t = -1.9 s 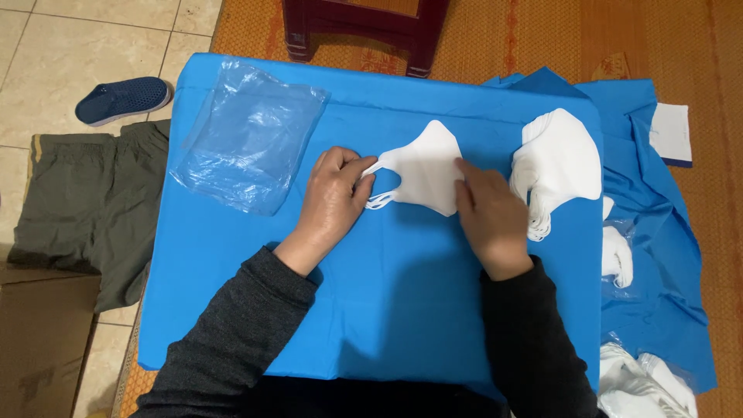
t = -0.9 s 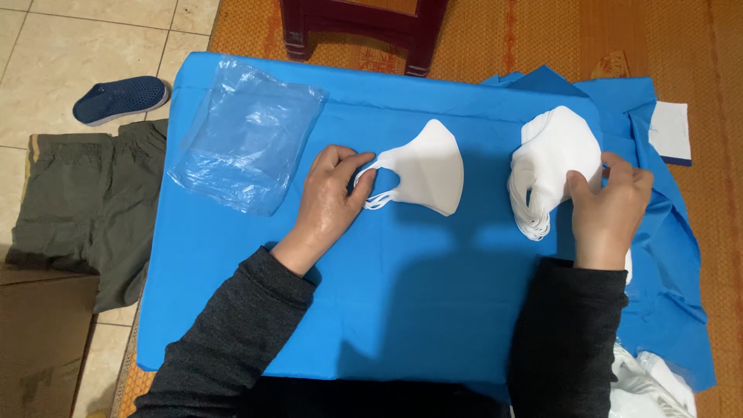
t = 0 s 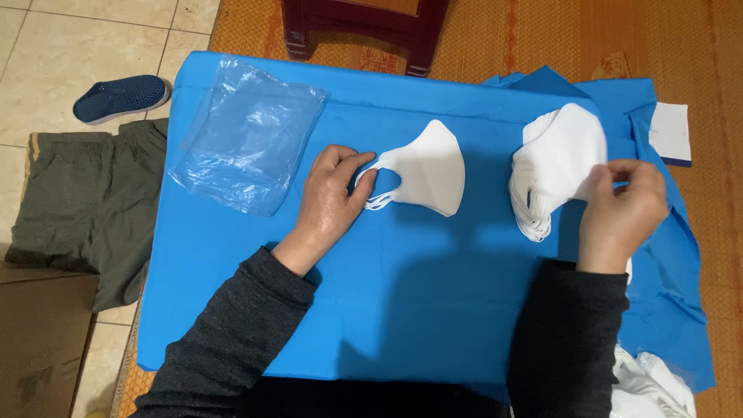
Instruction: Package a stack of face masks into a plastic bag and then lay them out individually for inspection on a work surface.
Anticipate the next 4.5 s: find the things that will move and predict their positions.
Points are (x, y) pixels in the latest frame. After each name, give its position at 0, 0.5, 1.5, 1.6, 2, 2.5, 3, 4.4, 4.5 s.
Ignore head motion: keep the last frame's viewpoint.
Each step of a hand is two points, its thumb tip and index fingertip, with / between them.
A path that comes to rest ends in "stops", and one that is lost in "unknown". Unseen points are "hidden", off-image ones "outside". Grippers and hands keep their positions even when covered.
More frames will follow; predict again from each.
white face mask: (569, 152) (472, 162) (428, 169) (428, 169) (431, 168) (431, 168) (431, 168) hidden hidden
white face mask: hidden (565, 156) (565, 156) (565, 156) (565, 156) (565, 156) (565, 154) (437, 163) (435, 166)
left hand: (373, 172)/(372, 153) (393, 221)/(388, 136) (369, 176)/(375, 155) (370, 178)/(375, 157) (373, 179)/(375, 157) (375, 175)/(374, 151) (375, 175)/(374, 151) (372, 174)/(383, 153) (371, 174)/(382, 154)
right hand: (606, 173)/(610, 170) (513, 180)/(527, 176) (462, 186)/(457, 165) (461, 184)/(454, 164) (469, 182)/(464, 165) (574, 176)/(623, 151) (575, 178)/(606, 158) (475, 180)/(476, 154) (472, 181)/(472, 158)

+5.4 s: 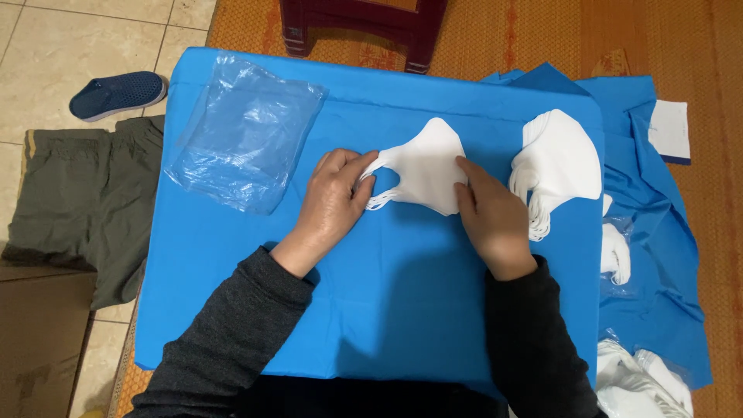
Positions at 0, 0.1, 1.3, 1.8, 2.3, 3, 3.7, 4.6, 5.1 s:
white face mask: (563, 158) (563, 158) (564, 153) (561, 154) (574, 140) (442, 152) (429, 164) stops
left hand: (369, 177)/(376, 155) (374, 179)/(375, 155) (375, 175)/(376, 151) (375, 174)/(375, 149) (382, 178)/(372, 143) (374, 171)/(376, 135) (368, 173)/(380, 152) (378, 174)/(376, 145) (377, 173)/(375, 146)
right hand: (465, 183)/(463, 158) (488, 176)/(490, 149) (592, 178)/(599, 172) (594, 178)/(606, 148) (621, 161)/(626, 160) (482, 173)/(493, 144) (469, 181)/(461, 162) (574, 163)/(594, 134) (568, 173)/(605, 153)

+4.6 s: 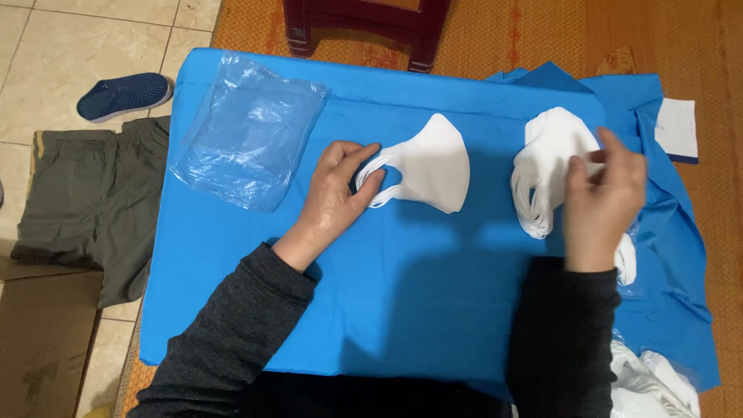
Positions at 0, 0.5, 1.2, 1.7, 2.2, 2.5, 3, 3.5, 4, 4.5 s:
white face mask: (562, 151) (564, 150) (573, 142) (480, 162) (445, 154) (436, 160) stops
left hand: (380, 173)/(378, 145) (379, 172)/(377, 145) (378, 171)/(378, 147) (387, 213)/(388, 132) (376, 170)/(380, 137) (373, 168)/(381, 145) (368, 174)/(380, 153) (377, 176)/(376, 147) stops
right hand: (578, 161)/(598, 132) (572, 172)/(610, 151) (613, 159)/(617, 154) (523, 178)/(525, 171) (486, 174)/(492, 138) (474, 178)/(470, 151) (467, 180)/(454, 160) (549, 156)/(552, 131) (578, 173)/(608, 152) (577, 175)/(606, 158)

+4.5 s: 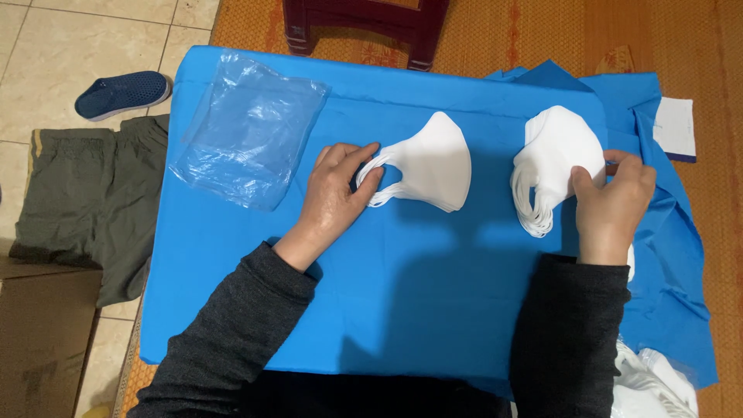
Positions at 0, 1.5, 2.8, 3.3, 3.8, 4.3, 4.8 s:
white face mask: (565, 151) (565, 149) (557, 151) (557, 152) (564, 151) (549, 167) (454, 156)
left hand: (379, 170)/(377, 144) (379, 170)/(377, 145) (379, 171)/(377, 146) (379, 171)/(377, 146) (379, 170)/(377, 147) (393, 186)/(384, 129) (376, 169)/(371, 123)
right hand: (577, 174)/(606, 157) (601, 168)/(609, 142) (566, 169)/(593, 157) (564, 171)/(591, 159) (573, 173)/(590, 166) (579, 174)/(591, 164) (488, 170)/(502, 135)

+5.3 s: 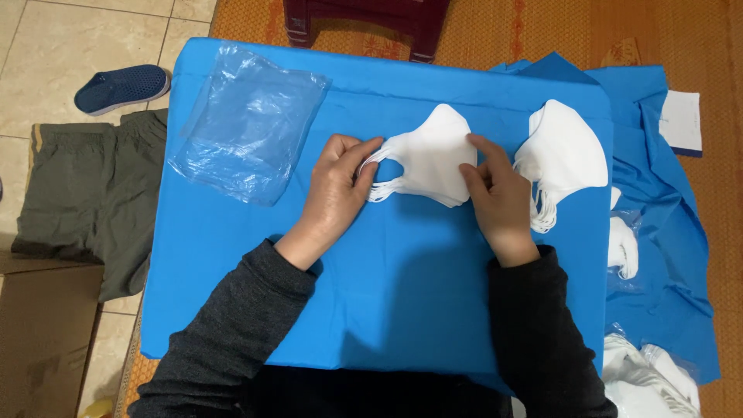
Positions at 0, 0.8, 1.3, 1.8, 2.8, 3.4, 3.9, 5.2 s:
white face mask: (569, 149) (569, 149) (569, 149) (562, 145) (485, 163) (440, 150) (435, 155) (438, 156)
left hand: (371, 163)/(380, 139) (376, 170)/(378, 141) (380, 165)/(377, 138) (380, 164)/(377, 138) (399, 211)/(397, 131) (371, 158)/(382, 136) (373, 171)/(383, 145) (379, 164)/(377, 138)
right hand: (469, 164)/(473, 139) (476, 165)/(473, 145) (580, 165)/(614, 137) (581, 166)/(610, 134) (530, 170)/(536, 162) (478, 162)/(479, 136) (467, 169)/(457, 150) (579, 167)/(632, 143)

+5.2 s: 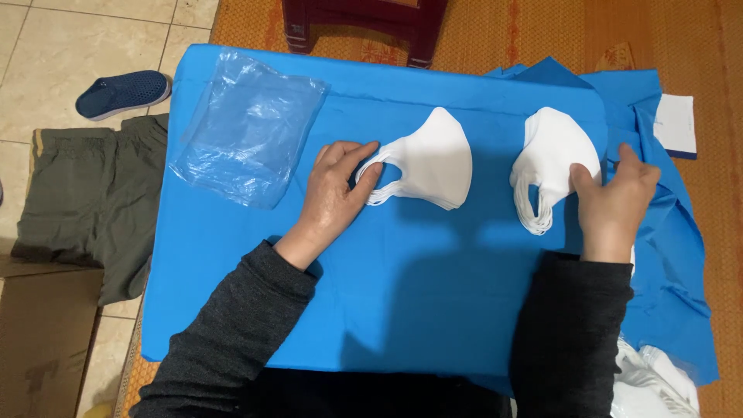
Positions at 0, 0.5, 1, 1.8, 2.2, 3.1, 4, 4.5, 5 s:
white face mask: (562, 151) (561, 150) (566, 147) (457, 137) (441, 147) (434, 158) stops
left hand: (378, 168)/(376, 142) (378, 167)/(376, 142) (377, 167)/(377, 143) (382, 171)/(373, 126) (375, 165)/(378, 138) (381, 177)/(379, 149) stops
right hand: (575, 170)/(627, 146) (576, 170)/(601, 150) (605, 163)/(610, 162) (490, 170)/(504, 134) (477, 169)/(482, 141) (466, 175)/(456, 157) (571, 151)/(580, 129) (570, 169)/(601, 148) (570, 169)/(610, 140)

